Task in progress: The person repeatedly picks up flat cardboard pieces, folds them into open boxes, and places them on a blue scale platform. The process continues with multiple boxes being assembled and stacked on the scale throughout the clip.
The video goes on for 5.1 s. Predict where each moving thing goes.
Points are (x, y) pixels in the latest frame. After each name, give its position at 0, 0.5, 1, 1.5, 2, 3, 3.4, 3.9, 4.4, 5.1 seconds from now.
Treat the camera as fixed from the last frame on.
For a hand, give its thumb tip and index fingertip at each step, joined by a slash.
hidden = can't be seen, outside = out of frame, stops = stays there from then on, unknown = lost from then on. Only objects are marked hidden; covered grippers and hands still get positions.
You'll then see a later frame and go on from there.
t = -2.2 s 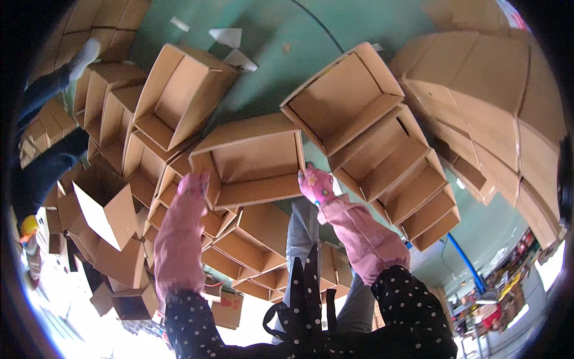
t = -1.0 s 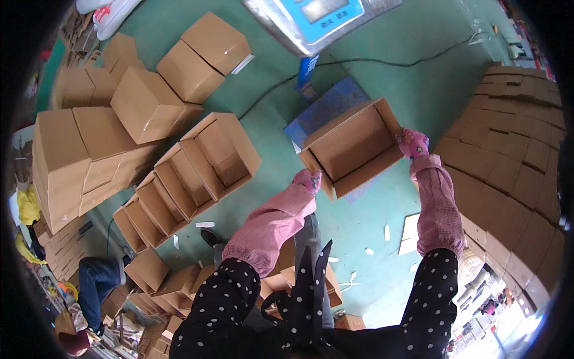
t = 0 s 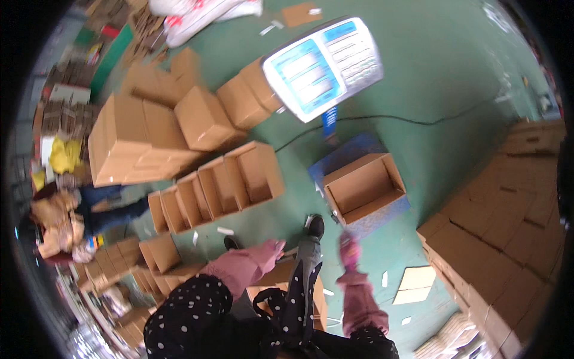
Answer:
open brown cardboard box: (363, 188) (383, 188) (304, 229) (195, 238) (182, 244) (187, 194) (157, 196) stops
open brown cardboard box: (160, 253) (160, 253) (160, 253) (160, 253) (160, 253) (160, 253) (160, 253) (177, 251) (192, 249) (188, 254)
left hand: (284, 243)/(282, 248) (346, 224)/(344, 222) (283, 261)/(283, 268) (216, 270)/(219, 268) (211, 266)/(215, 265) (202, 209)/(207, 212) (213, 256)/(220, 252) (221, 269)/(224, 268) (202, 256)/(204, 260) (176, 267)/(171, 272)
right hand: (345, 238)/(350, 233) (423, 191)/(424, 187) (355, 214)/(362, 211) (182, 207)/(187, 203) (164, 214)/(165, 210) (186, 157)/(188, 151) (193, 226)/(192, 221) (206, 221)/(210, 215) (232, 233)/(241, 229) (237, 275)/(249, 277)

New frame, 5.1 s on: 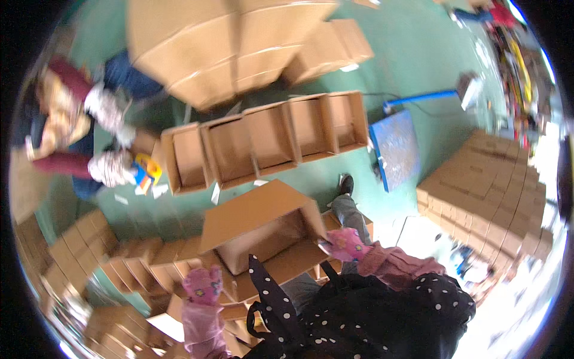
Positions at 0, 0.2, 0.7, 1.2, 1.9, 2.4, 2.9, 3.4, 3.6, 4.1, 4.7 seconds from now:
open brown cardboard box: (265, 238) (324, 205) (390, 147) (395, 144) (395, 144) (405, 148) (382, 143) (400, 182) (357, 207) (226, 243) (199, 209)
left hand: (213, 268)/(204, 278) (243, 219)/(248, 226) (353, 158)/(347, 166) (353, 156)/(354, 166) (322, 190)/(325, 194) (375, 176)/(373, 171) (362, 184)/(357, 186) (380, 235)/(378, 232) (366, 241)/(365, 238) (279, 229)/(278, 227) (244, 179)/(249, 173)
right hand: (321, 244)/(332, 242) (361, 236)/(366, 237) (416, 152)/(416, 152) (410, 162)/(410, 159) (371, 202)/(368, 203) (408, 161)/(406, 165) (396, 145)/(400, 145) (440, 164)/(439, 164) (398, 183)/(393, 181) (232, 201)/(238, 192) (192, 163)/(193, 154)

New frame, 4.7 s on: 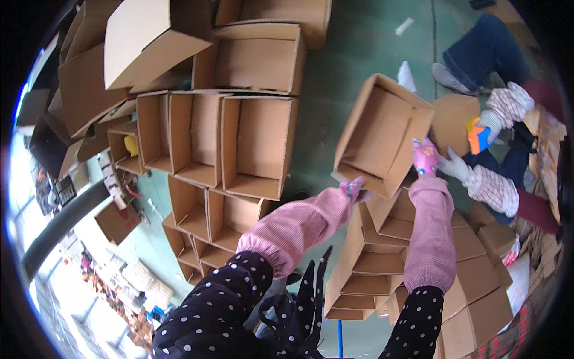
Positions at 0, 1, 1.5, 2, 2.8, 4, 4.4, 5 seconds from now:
open brown cardboard box: (383, 135) (387, 182) stops
open brown cardboard box: (246, 294) (246, 294) (246, 294) (246, 294) (246, 294) (258, 271) (255, 276) (301, 310)
left hand: (363, 179)/(364, 184) (266, 274)/(269, 275) (276, 286)/(278, 285) (260, 294)/(262, 292) (231, 271)/(233, 269) (224, 232)/(226, 227) (222, 241)/(216, 235) (293, 290)/(289, 287)
right hand: (416, 140)/(420, 143) (352, 271)/(351, 265) (355, 284)/(353, 277) (328, 297)/(325, 290) (286, 275)/(284, 272) (269, 280)/(270, 275) (267, 276)/(267, 280) (298, 313)/(295, 313)

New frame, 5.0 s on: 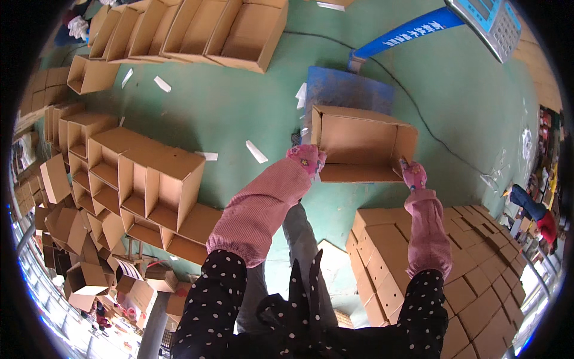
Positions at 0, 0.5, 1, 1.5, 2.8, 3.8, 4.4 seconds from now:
open brown cardboard box: (363, 145) (346, 135) (346, 135) (362, 146) (114, 87) stops
open brown cardboard box: (175, 188) (175, 188) (175, 188) (175, 188) (175, 188) (197, 205) (233, 182)
left hand: (322, 151)/(317, 157) (276, 187)/(273, 194) (281, 197)/(277, 201) (319, 160)/(313, 156) (214, 222)/(213, 218) (198, 241)/(200, 239) (215, 210)/(215, 217)
right hand: (403, 160)/(408, 167) (361, 201)/(359, 199) (377, 184)/(374, 176) (401, 161)/(406, 167) (193, 121)/(202, 117) (231, 180)/(236, 171) (285, 169)/(292, 169)

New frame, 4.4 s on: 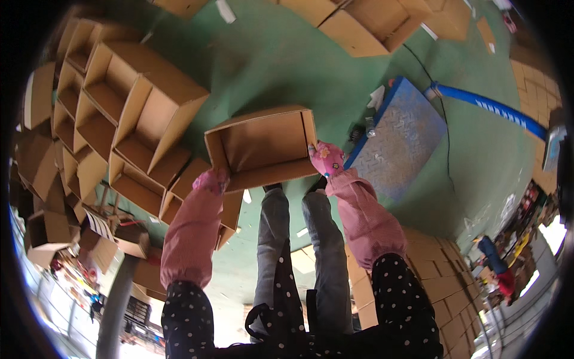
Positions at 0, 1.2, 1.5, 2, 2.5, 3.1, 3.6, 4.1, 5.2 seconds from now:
open brown cardboard box: (262, 148) (392, 150) (392, 150) (408, 160) (364, 137) outside stops
open brown cardboard box: (160, 117) (160, 117) (160, 117) (160, 117) (160, 117) (160, 117) (179, 145) (232, 130) (322, 153)
left hand: (222, 173)/(219, 181) (305, 192)/(300, 197) (272, 188)/(269, 195) (366, 170)/(362, 171) (282, 138)/(281, 132) (174, 65)/(179, 62) (205, 213)/(208, 210) (176, 185)/(183, 184) (236, 130)/(239, 137)
right hand: (315, 150)/(320, 153) (377, 227)/(376, 222) (347, 215)/(344, 211) (411, 176)/(409, 175) (384, 174)/(385, 181) (295, 72)/(300, 91) (225, 132)/(230, 127) (288, 138)/(291, 136) (371, 176)/(365, 175)

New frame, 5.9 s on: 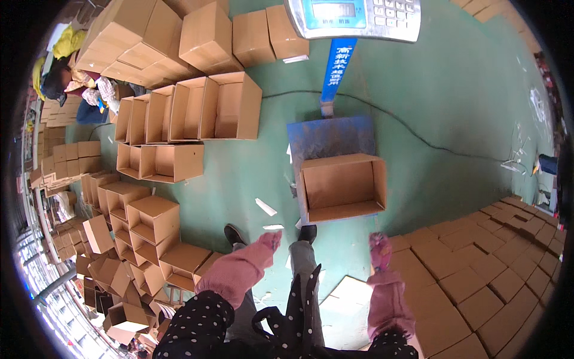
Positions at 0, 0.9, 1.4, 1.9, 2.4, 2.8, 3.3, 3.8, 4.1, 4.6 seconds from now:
open brown cardboard box: (343, 187) (352, 193) (246, 174) (210, 159) stops
open brown cardboard box: (152, 220) (152, 220) (152, 220) (152, 220) (174, 228) (227, 222) (226, 235) (292, 233) (341, 193) (338, 175)
left hand: (279, 234)/(275, 240) (311, 207)/(304, 206) (228, 177)/(229, 184) (240, 257)/(242, 257) (262, 268)/(265, 265) (248, 255)/(254, 255) (228, 274)/(230, 276) (240, 241)/(243, 245) (300, 200)/(289, 205) (268, 226)/(265, 241)
right hand: (384, 239)/(382, 239) (398, 199)/(405, 199) (311, 179)/(324, 183) (240, 211)/(246, 206) (211, 210)/(220, 208) (240, 230)/(243, 222) (243, 215)/(247, 216) (340, 241)/(347, 242) (388, 198)/(395, 203) (363, 240)/(356, 239)

